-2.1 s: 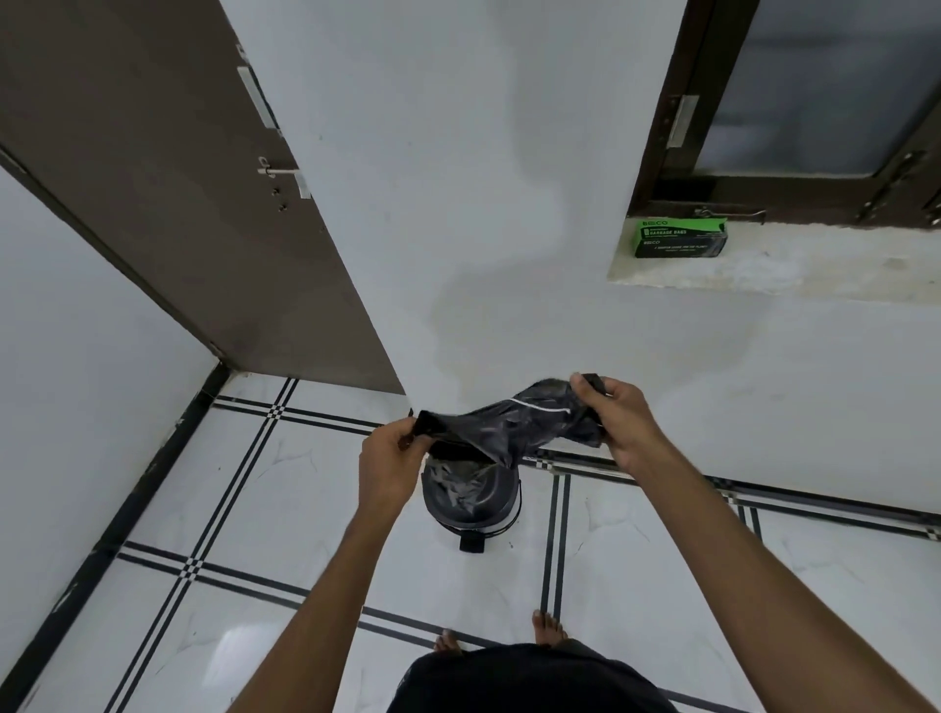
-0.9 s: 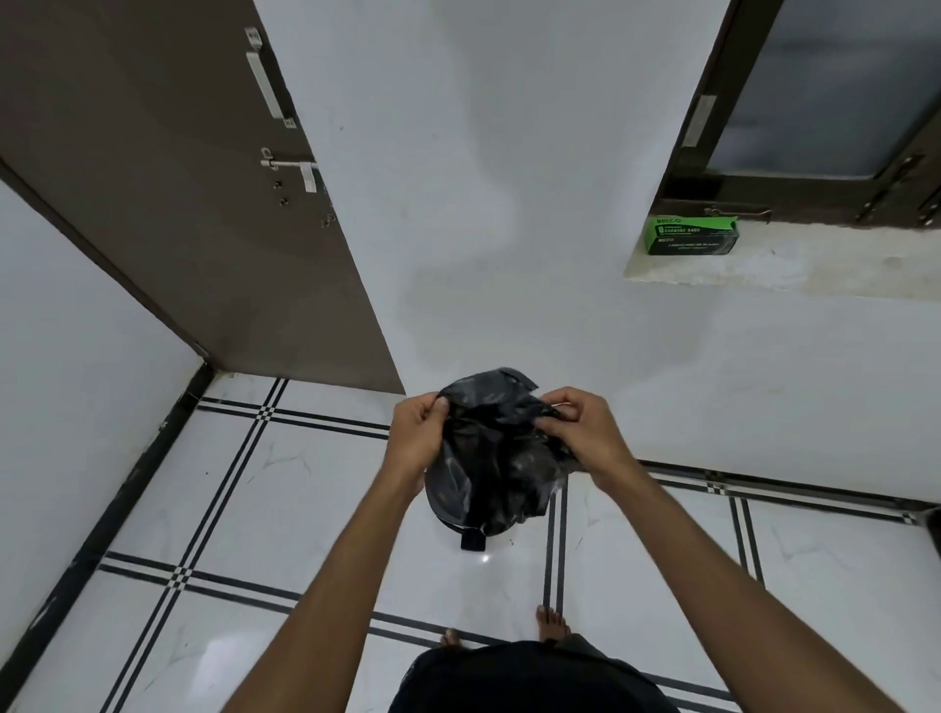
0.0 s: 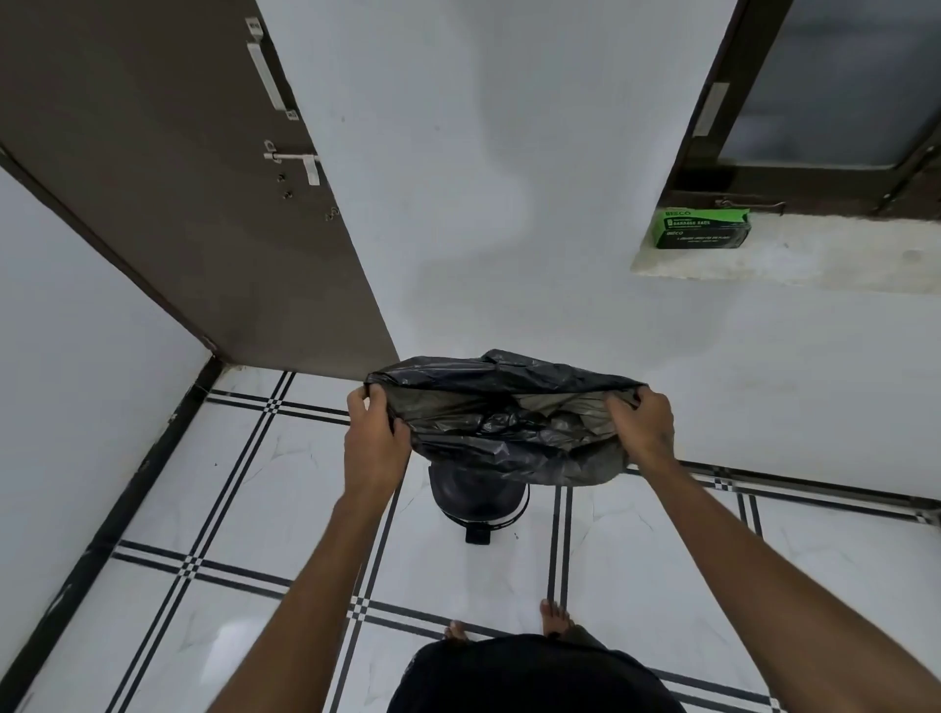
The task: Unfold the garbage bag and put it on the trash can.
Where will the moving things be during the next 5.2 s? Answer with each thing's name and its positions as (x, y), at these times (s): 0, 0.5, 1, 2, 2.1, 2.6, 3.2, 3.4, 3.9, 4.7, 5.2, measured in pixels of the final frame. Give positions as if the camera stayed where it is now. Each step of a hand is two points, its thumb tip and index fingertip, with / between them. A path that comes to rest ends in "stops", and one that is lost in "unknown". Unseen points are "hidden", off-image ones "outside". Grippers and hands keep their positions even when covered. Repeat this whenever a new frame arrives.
black garbage bag: (504, 420) (477, 528) (438, 431) (411, 485) (415, 474) (447, 466) (471, 480) (479, 481) (484, 456) (477, 502) (483, 467)
left hand: (393, 420)/(387, 398) (376, 543)/(385, 513) (337, 449)/(307, 400) (303, 496)/(293, 470) (312, 489)/(302, 462) (367, 478)/(356, 454) (414, 495)/(403, 477) (426, 487)/(416, 465) (425, 447)/(431, 441) (430, 527)/(423, 506) (442, 464)/(438, 457)
right hand: (611, 400)/(615, 407) (608, 543)/(593, 541) (571, 439)/(561, 387) (543, 491)/(536, 461) (540, 487)/(540, 446) (542, 492)/(553, 440) (539, 503)/(544, 466) (540, 501)/(545, 462) (527, 463)/(533, 426) (520, 543)/(521, 518) (525, 461)/(526, 439)

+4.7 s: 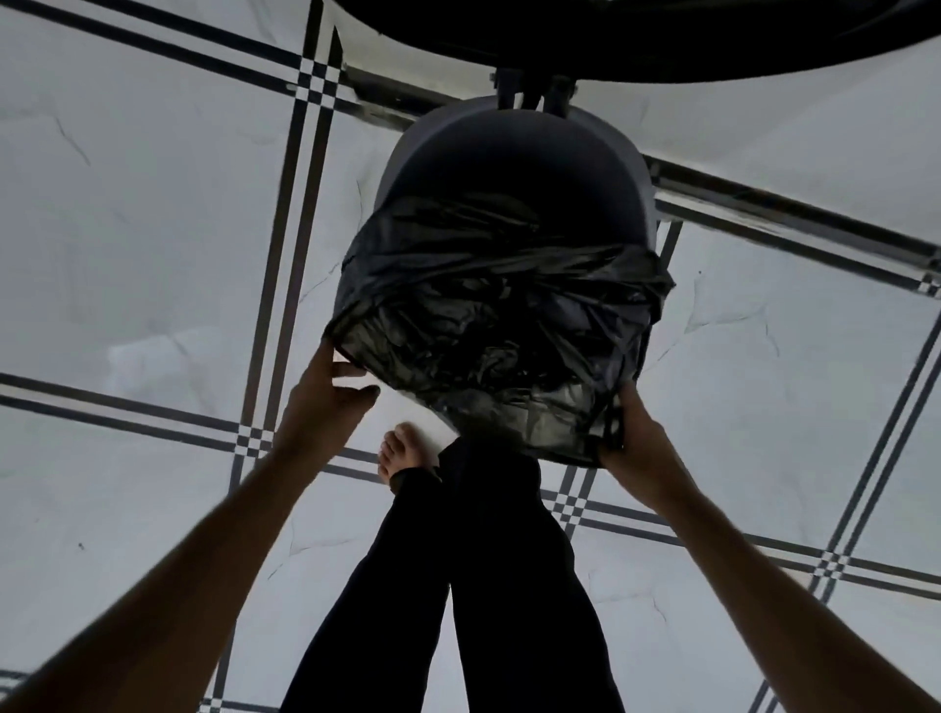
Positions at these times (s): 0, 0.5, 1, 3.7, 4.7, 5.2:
black garbage bag: (500, 331) (542, 254) (526, 216) (546, 290) (530, 242) (526, 240)
left hand: (377, 387)/(357, 327) (410, 234)/(396, 204) (353, 58)/(358, 62) (498, 258)/(490, 206) (402, 120)/(407, 169) (389, 134)/(393, 125)
right hand: (594, 436)/(601, 373) (670, 245)/(691, 171) (663, 221)/(694, 133) (642, 282)/(657, 293) (703, 181)/(668, 137) (680, 152)/(688, 122)

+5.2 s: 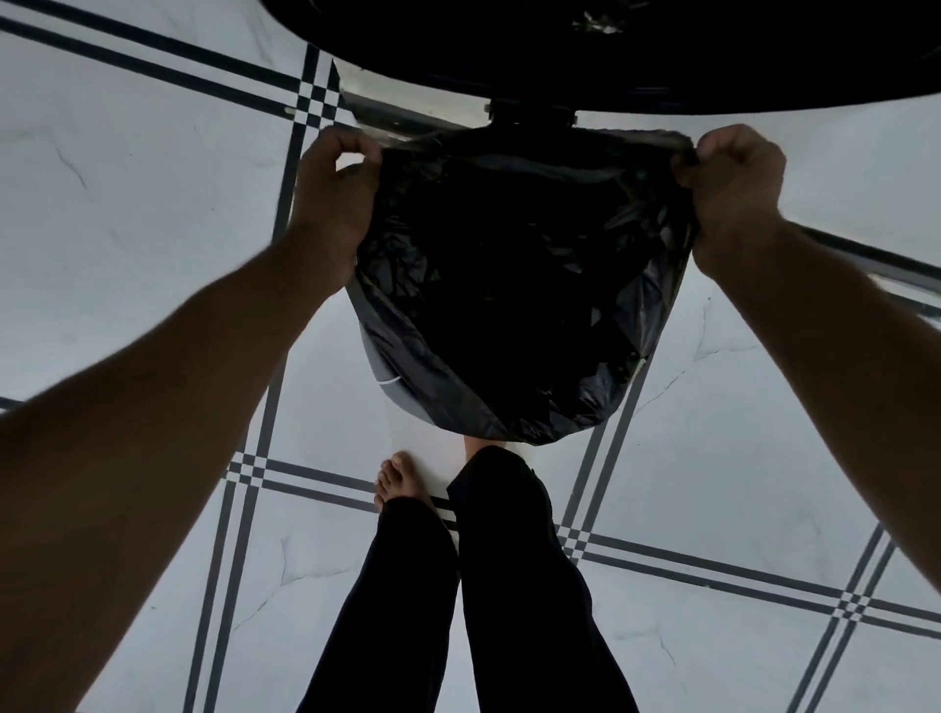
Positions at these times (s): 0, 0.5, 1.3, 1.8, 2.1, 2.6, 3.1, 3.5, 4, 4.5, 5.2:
black garbage bag: (522, 276) (514, 279) (517, 286) (509, 290) (512, 291) (505, 285) (499, 275) (500, 276) (497, 281) (499, 278) (504, 276)
left hand: (378, 168)/(381, 159) (386, 172)/(416, 149) (348, 290)/(365, 257) (339, 321)/(347, 310) (380, 389)/(392, 366) (371, 377)/(372, 368) (330, 321)/(373, 322) (314, 283)/(407, 283) (355, 351)/(377, 333) (347, 307)/(383, 327) (369, 315)/(372, 295)
right hand: (685, 185)/(694, 157) (643, 175)/(618, 160) (658, 242)/(649, 251) (665, 282)/(651, 286) (651, 350)/(678, 333) (638, 383)/(630, 359) (701, 314)/(612, 303) (705, 300)/(599, 292) (692, 329)/(641, 349) (676, 343)/(651, 331) (686, 265)/(642, 297)

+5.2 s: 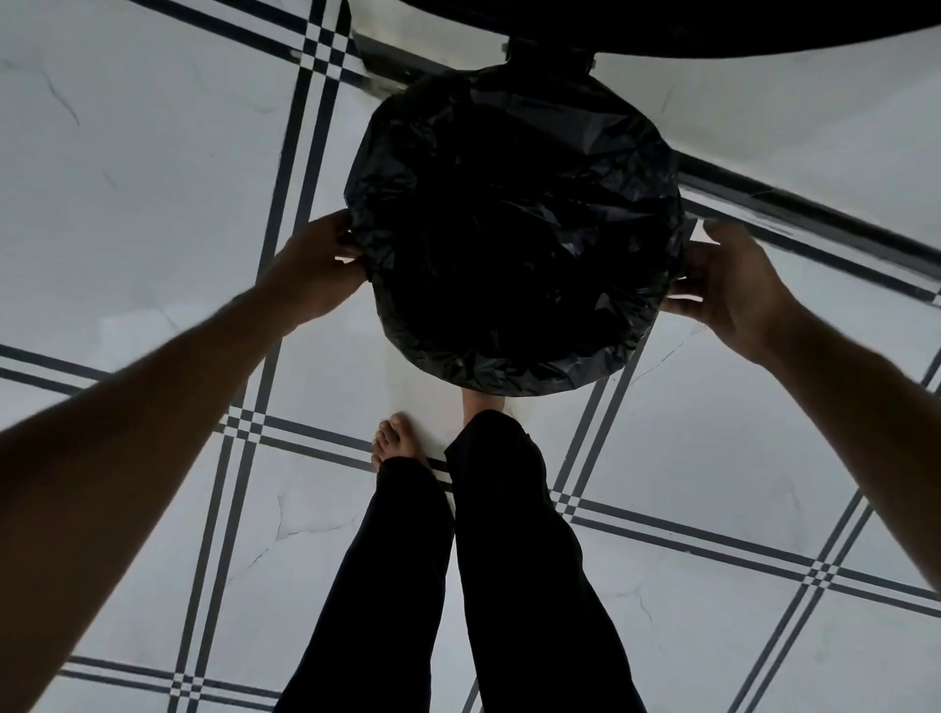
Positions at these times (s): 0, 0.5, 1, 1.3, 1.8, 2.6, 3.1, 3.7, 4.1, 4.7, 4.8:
left hand: (378, 263)/(382, 244) (346, 208)/(371, 232) (344, 255)/(374, 256) (359, 260)/(371, 254) (346, 237)/(374, 211) (331, 281)/(367, 279) (350, 311)/(379, 287) (365, 261)/(366, 244) (342, 291)/(382, 257) (363, 306)/(378, 277) (362, 285)/(368, 272)
right hand: (697, 226)/(650, 258) (686, 236)/(651, 260) (688, 240)/(662, 251) (665, 224)/(658, 224) (683, 199)/(668, 209) (684, 205)/(668, 214) (679, 206)/(660, 215) (685, 203)/(657, 222) (681, 213)/(668, 225) (685, 214)/(661, 226) (686, 210)/(659, 227)

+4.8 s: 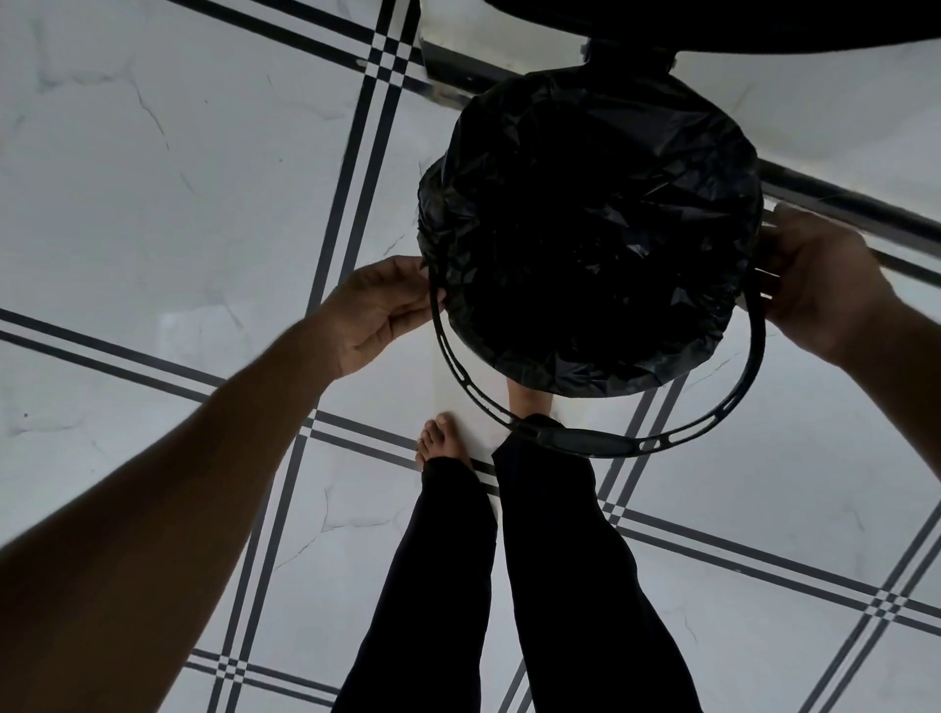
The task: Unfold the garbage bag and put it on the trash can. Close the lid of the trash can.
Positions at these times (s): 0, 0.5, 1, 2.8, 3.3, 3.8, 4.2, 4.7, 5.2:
black garbage bag: (593, 232) (591, 229) (592, 233) (593, 235) (589, 254) (590, 251) (590, 248) (663, 249) hidden
round black trash can lid: (709, 22) (709, 22) (709, 22) (709, 22) (709, 22) (709, 22) (709, 22) (709, 22) (574, 219)
left hand: (431, 285)/(439, 272) (412, 208)/(440, 231) (436, 220)/(441, 216) (547, 194)/(561, 188) (649, 219)/(617, 191) (587, 236)/(574, 190) (588, 258)/(578, 251) outside (500, 346)/(481, 333)
right hand: (767, 213)/(738, 230) (747, 214)/(731, 219) (733, 242)/(744, 225) (714, 181)/(722, 143) (711, 183)/(717, 127) (713, 183)/(722, 136) (716, 183)/(713, 142) outside (746, 359)/(782, 316)

